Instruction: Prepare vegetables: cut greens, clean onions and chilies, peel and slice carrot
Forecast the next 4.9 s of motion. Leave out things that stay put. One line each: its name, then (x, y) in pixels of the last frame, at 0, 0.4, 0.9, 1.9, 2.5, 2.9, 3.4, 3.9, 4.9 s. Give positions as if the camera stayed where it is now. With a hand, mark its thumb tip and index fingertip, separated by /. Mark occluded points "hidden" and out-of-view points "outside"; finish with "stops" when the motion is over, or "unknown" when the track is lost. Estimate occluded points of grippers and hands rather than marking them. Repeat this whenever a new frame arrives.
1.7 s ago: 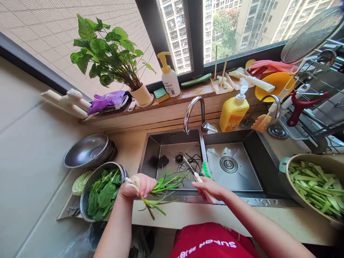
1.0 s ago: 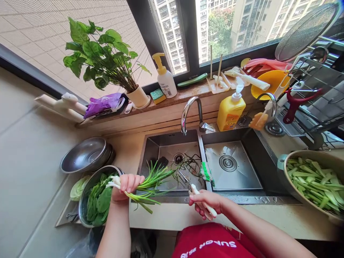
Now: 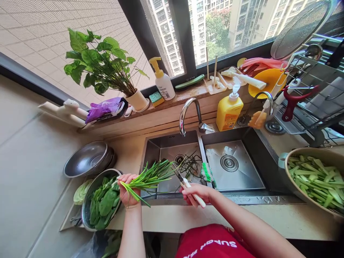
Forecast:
bunch of green onions: (145, 180) (145, 176) (144, 173) (148, 172) (148, 167) (151, 167) (169, 177) (175, 180) (184, 180)
white-handled kitchen scissors: (187, 184) (191, 192) (189, 192) (182, 191) (181, 205) (196, 202) (230, 212) (211, 221) (211, 221)
left hand: (118, 184)/(119, 180) (119, 183)/(120, 179) (120, 179)/(121, 178) (126, 177)/(128, 175) (125, 174)/(125, 175) (132, 171)/(131, 170) (162, 166)/(163, 164) (173, 166)/(173, 164) (173, 163)/(175, 161)
right hand: (182, 193)/(183, 193) (188, 202)/(192, 199) (188, 195)/(187, 205) (181, 191)/(179, 207) (180, 203)/(177, 222) (198, 210)/(202, 207) (226, 204)/(229, 191) (176, 174)/(179, 173) (178, 169)/(182, 169)

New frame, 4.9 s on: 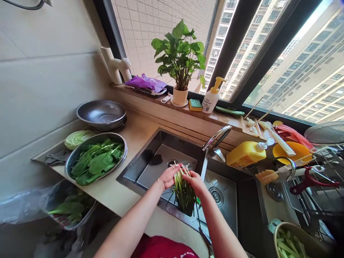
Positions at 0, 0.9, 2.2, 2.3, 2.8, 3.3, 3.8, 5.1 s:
left hand: (181, 166)/(183, 165) (182, 164)/(180, 163) (177, 157)/(180, 162) (177, 158)/(180, 162) (175, 159)/(177, 161) (173, 157)/(176, 159) (190, 177)/(186, 179) (179, 160)/(179, 163)
right hand: (183, 175)/(184, 176) (186, 174)/(188, 176) (185, 174)/(187, 175) (181, 176)/(185, 176) (189, 171)/(190, 174) (200, 168)/(200, 168) (194, 167)/(195, 169) (182, 174)/(184, 179)

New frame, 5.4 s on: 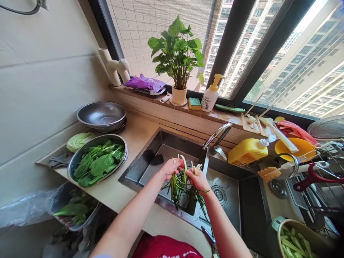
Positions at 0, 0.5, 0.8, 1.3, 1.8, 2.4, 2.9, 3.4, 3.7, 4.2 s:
bunch of green onions: (186, 185) (186, 182) (192, 181) (186, 182) (175, 178) (183, 179) (211, 171) (182, 183) stops
left hand: (185, 161)/(184, 163) (187, 175)/(187, 169) (180, 175)/(182, 172) (176, 176)/(177, 174) (175, 163)/(173, 162) (185, 167)/(182, 165) (170, 157)/(168, 158) (177, 155)/(178, 160) (185, 166)/(184, 161) (185, 170)/(185, 165)
right hand: (186, 171)/(187, 176) (189, 172)/(191, 171) (202, 168)/(204, 165) (189, 168)/(189, 170) (186, 173)/(187, 170) (187, 158)/(186, 163) (221, 155)/(218, 161) (176, 172)/(180, 172) (181, 169)/(184, 173) (186, 169)/(189, 171)

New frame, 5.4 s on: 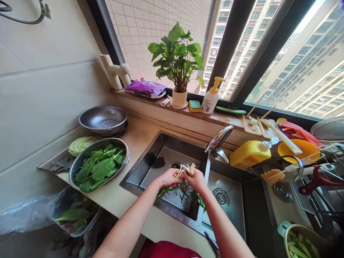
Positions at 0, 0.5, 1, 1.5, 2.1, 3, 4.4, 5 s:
bunch of green onions: (184, 184) (179, 185) (182, 186) (184, 187) (187, 188) (187, 190) (191, 191) (187, 194)
left hand: (183, 183)/(185, 178) (183, 178)/(183, 171) (185, 177)/(183, 170) (179, 166)/(176, 167) (189, 175)/(185, 173) (187, 171)/(185, 173) (171, 159)/(176, 165) (172, 159)/(174, 160)
right hand: (184, 174)/(186, 175) (189, 178)/(191, 173) (185, 171)/(187, 173) (187, 168)/(186, 169) (188, 168)/(186, 169) (184, 174)/(185, 176) (187, 175)/(188, 178) (177, 185)/(180, 182)

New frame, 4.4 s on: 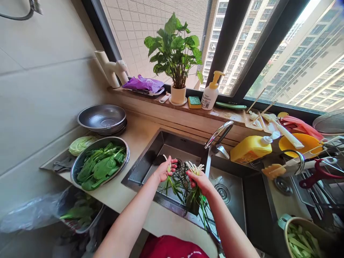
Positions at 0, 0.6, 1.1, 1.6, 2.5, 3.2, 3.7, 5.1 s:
left hand: (172, 156)/(177, 162) (172, 156)/(174, 157) (165, 144)/(167, 145) (184, 162)/(185, 163) (186, 178)/(188, 174) (187, 182)/(186, 174) (186, 174)/(185, 174) (185, 186)/(187, 182)
right hand: (187, 171)/(189, 174) (178, 182)/(181, 179) (193, 174)/(193, 176) (195, 167)/(190, 168) (194, 166)/(196, 168) (185, 178)/(188, 180) (188, 177)/(191, 179) (192, 173)/(195, 177)

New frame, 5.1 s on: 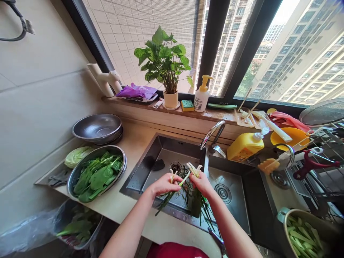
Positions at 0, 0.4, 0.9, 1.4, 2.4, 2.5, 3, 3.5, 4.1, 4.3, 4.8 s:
bunch of green onions: (193, 191) (196, 187) (190, 191) (191, 190) (188, 195) (189, 195) (196, 198) (195, 197) (192, 193) stops
left hand: (183, 189)/(184, 185) (168, 191)/(172, 186) (181, 180)/(182, 176) (175, 165)/(177, 165) (185, 173)/(184, 172) (184, 175)/(185, 174) (174, 161)/(175, 162) (172, 163)/(176, 162) (187, 173)/(188, 171) (186, 176)/(187, 174) (184, 174)/(186, 174)
right hand: (189, 175)/(193, 179) (193, 171)/(194, 172) (186, 167)/(186, 172) (191, 169)/(192, 174) (182, 179)/(183, 180) (182, 179)/(183, 179) (187, 187)/(189, 188) (191, 185)/(190, 182) (184, 177)/(184, 177) (185, 177)/(184, 177) (189, 173)/(189, 174)

